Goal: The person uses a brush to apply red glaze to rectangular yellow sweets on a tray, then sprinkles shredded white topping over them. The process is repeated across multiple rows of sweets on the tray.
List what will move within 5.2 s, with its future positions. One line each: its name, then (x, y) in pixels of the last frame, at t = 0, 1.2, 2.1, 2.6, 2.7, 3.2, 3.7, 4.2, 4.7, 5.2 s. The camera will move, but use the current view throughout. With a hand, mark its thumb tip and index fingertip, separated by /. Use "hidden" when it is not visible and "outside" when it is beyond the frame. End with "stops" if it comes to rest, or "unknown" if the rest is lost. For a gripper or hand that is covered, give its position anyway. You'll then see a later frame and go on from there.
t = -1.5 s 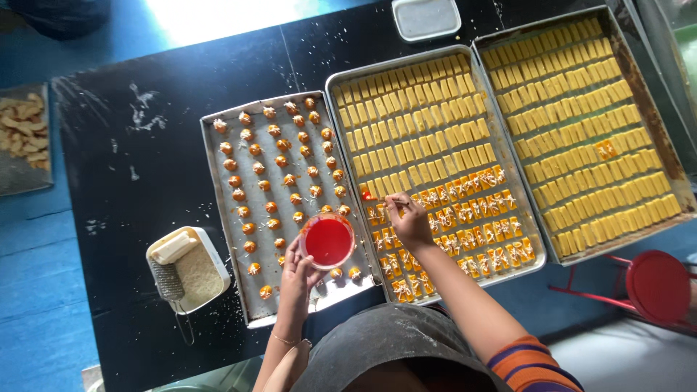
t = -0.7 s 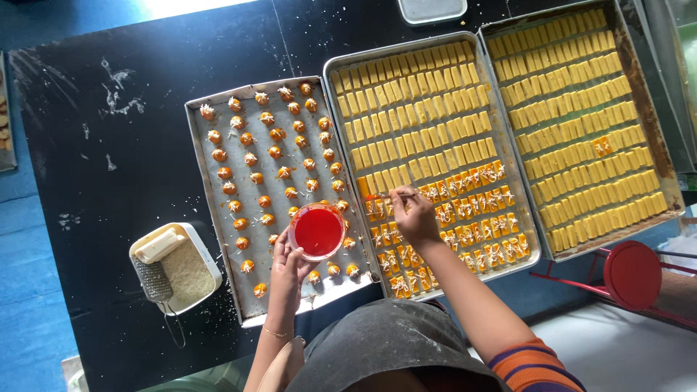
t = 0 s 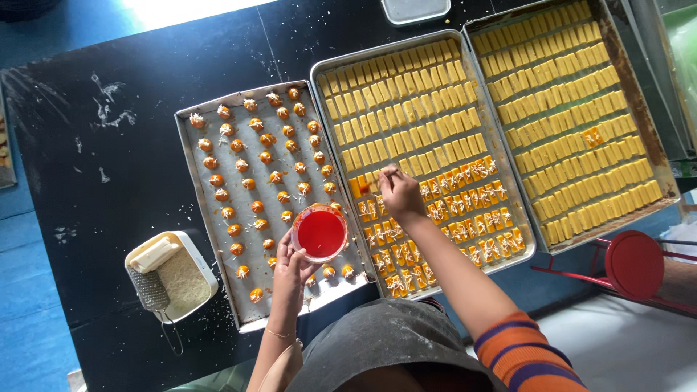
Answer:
small clear cup of red glaze: (321, 233) (328, 238) (354, 229) (348, 249) (348, 251) (354, 253) (356, 252) (360, 246) (364, 231) (374, 216)
thin glazing brush: (386, 177) (389, 164) (414, 204) (404, 175) (406, 179) (399, 163) (395, 174) (399, 162) (420, 206) (430, 188)
left hand: (304, 248)/(295, 229) (310, 250)/(301, 233) (338, 241)/(329, 218) (334, 262)/(321, 243) (334, 264)/(321, 245) (341, 269)/(325, 251) (342, 270)/(326, 251) (348, 262)/(331, 244) (352, 245)/(335, 227) (362, 231)/(347, 211)
right hand: (378, 176)/(382, 181) (383, 160)/(386, 168) (429, 199)/(417, 204) (404, 171)/(401, 177) (402, 178)/(401, 185) (395, 161)/(394, 168) (385, 174)/(389, 181) (393, 159)/(394, 167) (426, 203)/(419, 210) (443, 179)/(434, 186)

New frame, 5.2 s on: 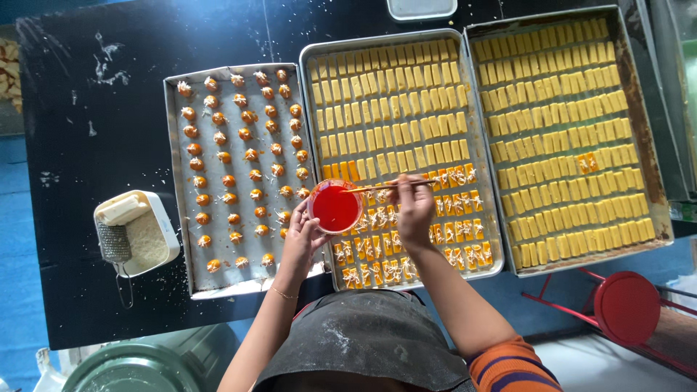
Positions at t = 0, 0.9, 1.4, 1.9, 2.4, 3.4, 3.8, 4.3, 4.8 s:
small clear cup of red glaze: (335, 207) (313, 217) (312, 220) (313, 220) (311, 220) (313, 223) stops
thin glazing brush: (390, 185) (387, 169) (386, 168) (394, 165) (392, 155) (382, 159) (388, 165) (404, 165) (402, 149)
left hand: (319, 219)/(311, 198) (297, 227)/(290, 212) (295, 232)/(287, 216) (296, 232)/(288, 216) (295, 230)/(287, 217) (297, 234)/(290, 219) (295, 237)/(288, 220) (302, 232)/(294, 215) (300, 232)/(294, 217)
right hand: (403, 178)/(394, 184) (385, 164)/(384, 170) (382, 166)/(381, 172) (386, 162)/(390, 170) (385, 153)/(386, 160) (377, 155)/(378, 164) (387, 158)/(386, 167) (403, 159)/(403, 167) (400, 148)/(399, 153)

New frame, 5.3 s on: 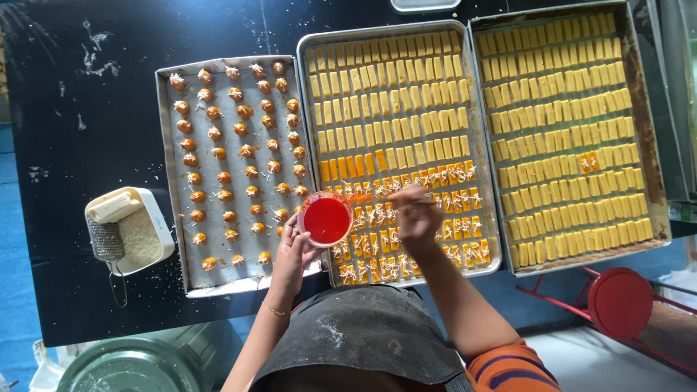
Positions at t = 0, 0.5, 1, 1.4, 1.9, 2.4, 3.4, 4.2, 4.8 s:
small clear cup of red glaze: (326, 220) (339, 220) (340, 221) (339, 223) stops
thin glazing brush: (392, 199) (385, 204) (392, 204) (423, 162) (419, 167) (414, 155) (413, 159) (421, 149) (432, 180)
left hand: (309, 230)/(301, 212) (321, 231)/(314, 210) (322, 232)/(316, 211) (320, 236)/(315, 213) stops
right hand: (399, 197)/(390, 201) (398, 196)/(389, 202) (411, 196)/(398, 203) (432, 157)/(425, 162) (418, 163)/(417, 170) (407, 152)/(407, 158) (409, 157)/(407, 162) (422, 143)/(420, 150) (438, 176)/(428, 181)

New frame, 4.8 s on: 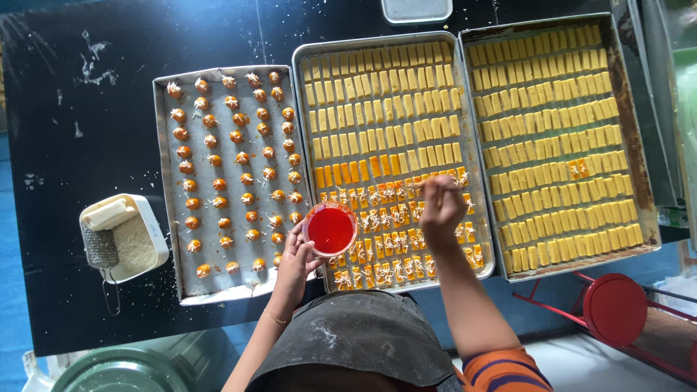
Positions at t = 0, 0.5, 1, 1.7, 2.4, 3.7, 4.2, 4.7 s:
thin glazing brush: (425, 185) (362, 228) (384, 200) (426, 159) (422, 151) (425, 155) (426, 158) (431, 156)
right hand: (431, 182)/(422, 187) (362, 227)/(359, 229) (406, 190)/(398, 200) (428, 155)/(426, 160) (420, 148)/(420, 154) (423, 153)/(421, 159) (424, 155)/(424, 160) (427, 153)/(428, 159)

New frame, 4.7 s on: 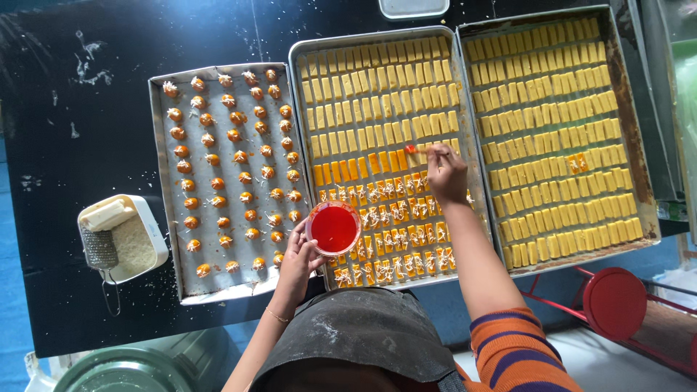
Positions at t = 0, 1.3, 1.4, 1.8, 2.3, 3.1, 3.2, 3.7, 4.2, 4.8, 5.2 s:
small clear cup of red glaze: (333, 229) (333, 229) (332, 230) (332, 230) (335, 233) (371, 238) (381, 234) (405, 219) (383, 207) (376, 212) (376, 212)
thin glazing brush: (431, 151) (446, 156) (448, 156) (441, 136) (457, 187) (413, 257) (436, 236) (492, 161) (456, 149) (453, 133) (456, 156)
left hand: (315, 241)/(309, 219) (316, 241)/(310, 220) (316, 240)/(310, 220) (314, 241)/(307, 220) (317, 246)/(310, 222) (349, 250)/(345, 224) (362, 246)/(355, 219) (395, 231)/(380, 211) (370, 222)/(355, 201) (361, 225)/(349, 205) (361, 225)/(348, 206)
right hand: (427, 149)/(428, 155) (448, 150)/(445, 158) (453, 147)/(450, 155) (447, 130)/(443, 137) (467, 187)/(458, 195) (421, 264)/(413, 263) (453, 237)/(443, 240) (513, 153)/(500, 159) (452, 147)/(452, 151) (454, 129)/(452, 136) (450, 152)/(452, 158)

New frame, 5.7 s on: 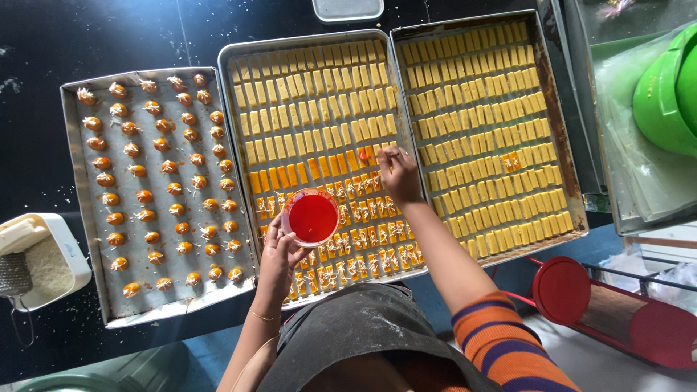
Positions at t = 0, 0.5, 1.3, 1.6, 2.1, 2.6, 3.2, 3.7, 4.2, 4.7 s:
small clear cup of red glaze: (313, 218) (309, 218) (315, 219) (318, 219) (320, 214) (331, 210) (323, 212) stops
thin glazing brush: (384, 155) (396, 148) (397, 145) (413, 154) (416, 169) (371, 197) (419, 149) (414, 156) (409, 157) (416, 155)
left hand: (294, 232)/(285, 211) (290, 233)/(284, 213) (296, 233)/(288, 212) (300, 231)/(292, 211) (303, 228)/(296, 207) (314, 224)/(307, 201) (307, 225)/(299, 204) stops
right hand: (378, 153)/(380, 160) (392, 146)/(393, 151) (398, 142)/(396, 149) (411, 151)/(408, 157) (428, 164)/(416, 170) (386, 191)/(377, 197) (432, 142)/(423, 148) (415, 152)/(412, 158) (411, 154)/(408, 160) (417, 149)/(415, 156)

